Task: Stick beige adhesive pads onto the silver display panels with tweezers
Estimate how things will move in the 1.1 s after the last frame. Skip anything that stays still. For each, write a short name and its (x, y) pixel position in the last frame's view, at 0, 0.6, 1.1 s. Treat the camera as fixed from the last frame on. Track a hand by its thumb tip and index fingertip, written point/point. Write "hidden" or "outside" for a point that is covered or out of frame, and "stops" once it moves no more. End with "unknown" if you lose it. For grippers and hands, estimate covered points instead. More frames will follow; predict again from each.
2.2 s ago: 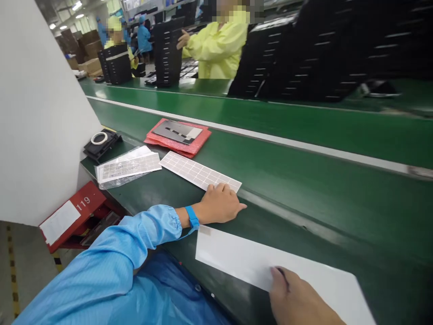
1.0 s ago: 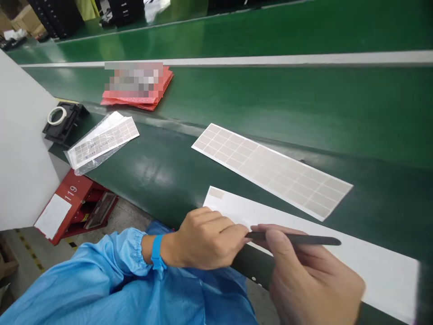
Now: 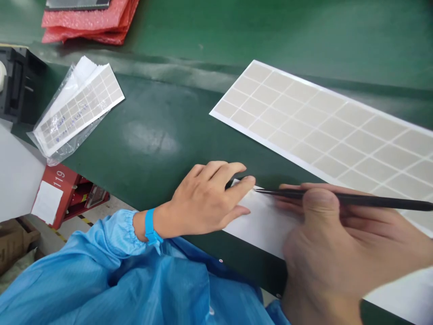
black tweezers: (345, 199) (337, 195) (335, 199)

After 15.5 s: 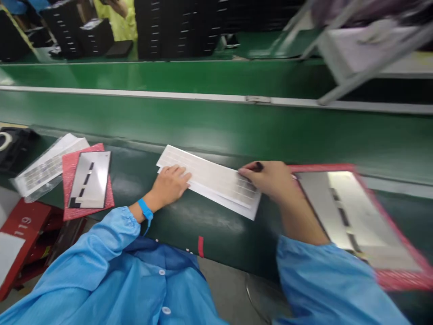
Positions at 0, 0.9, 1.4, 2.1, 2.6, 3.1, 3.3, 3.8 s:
black tweezers: (257, 167) hidden hidden (247, 178) (252, 168) (270, 160) (267, 164) (271, 164)
sheet of beige adhesive pads: (208, 176) (210, 164) stops
silver display panel on red bubble wrap: (352, 219) (346, 218) (260, 206) (175, 195) stops
left hand: (190, 185)/(192, 176) (327, 233)/(304, 225) unknown

